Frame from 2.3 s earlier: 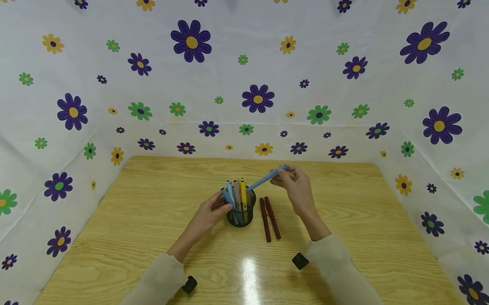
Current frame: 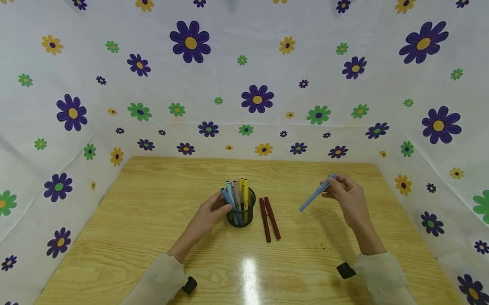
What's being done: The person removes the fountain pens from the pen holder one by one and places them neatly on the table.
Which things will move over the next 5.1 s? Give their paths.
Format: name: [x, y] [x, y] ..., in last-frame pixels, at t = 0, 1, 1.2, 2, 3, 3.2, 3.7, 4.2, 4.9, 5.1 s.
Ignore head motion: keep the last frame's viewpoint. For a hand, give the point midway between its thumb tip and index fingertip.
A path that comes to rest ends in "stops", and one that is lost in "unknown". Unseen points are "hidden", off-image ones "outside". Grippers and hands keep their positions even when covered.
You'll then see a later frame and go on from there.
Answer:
blue fountain pen: [317, 192] [307, 201] [306, 204] [299, 208] [292, 212] [289, 215] [284, 218] [281, 219] [277, 223] [277, 223]
right hand: [326, 178] [315, 184] [313, 186] [306, 190] [298, 194] [294, 196] [287, 197] [282, 197] stops

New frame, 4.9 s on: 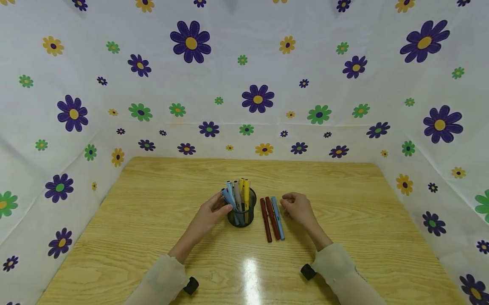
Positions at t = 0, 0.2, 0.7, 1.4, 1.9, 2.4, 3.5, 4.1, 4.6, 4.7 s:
yellow fountain pen: [247, 195] [247, 195] [247, 195] [247, 195] [246, 195] [246, 194] [260, 188] [280, 180] [293, 185] [295, 187]
right hand: [282, 198] [279, 196] [266, 188] [251, 185] [245, 187] [246, 189] [267, 176] [289, 168] [299, 171] [301, 172]

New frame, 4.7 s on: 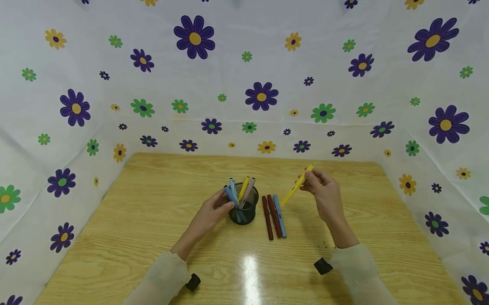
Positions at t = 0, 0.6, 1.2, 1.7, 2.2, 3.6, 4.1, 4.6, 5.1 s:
yellow fountain pen: [297, 186] [306, 193] [305, 202] [301, 208] [294, 212] [288, 217] [286, 220] stops
right hand: [304, 171] [312, 177] [308, 184] [303, 189] [296, 192] [285, 195] [286, 197] [282, 189] [270, 183]

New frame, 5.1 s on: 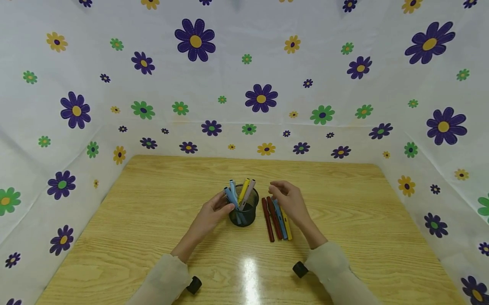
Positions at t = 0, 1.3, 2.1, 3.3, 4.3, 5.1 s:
pale pink fountain pen: [248, 195] [247, 194] [258, 189] [304, 184] [325, 196] [324, 200]
right hand: [271, 184] [250, 184] [265, 177] [312, 171] [330, 180] [326, 183]

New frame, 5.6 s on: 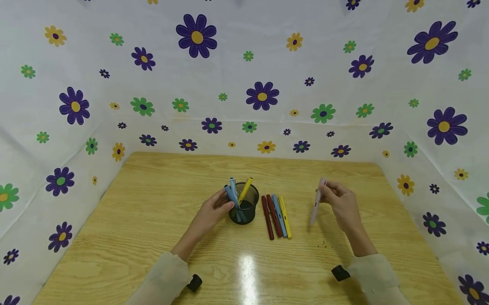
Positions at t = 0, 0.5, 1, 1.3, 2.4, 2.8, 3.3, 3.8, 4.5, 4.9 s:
pale pink fountain pen: [317, 202] [312, 204] [305, 209] [298, 219] stops
yellow fountain pen: [244, 190] [244, 190] [244, 190] [244, 190] [244, 190] [244, 190] [246, 192] [250, 191] [264, 183] [280, 179]
right hand: [319, 184] [312, 186] [305, 190] [300, 194] [275, 188] [259, 181] [251, 181] [254, 181] [272, 170] [290, 166]

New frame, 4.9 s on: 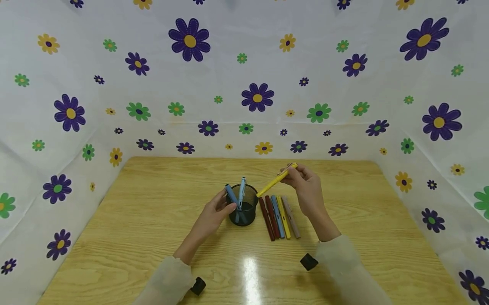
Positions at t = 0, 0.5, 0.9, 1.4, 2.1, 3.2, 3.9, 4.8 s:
yellow fountain pen: [277, 180] [301, 179] [316, 183] [328, 190] [330, 195] [321, 207] [315, 211] [309, 214]
right hand: [287, 167] [310, 165] [323, 167] [333, 173] [333, 179] [322, 186] [316, 190] [306, 192]

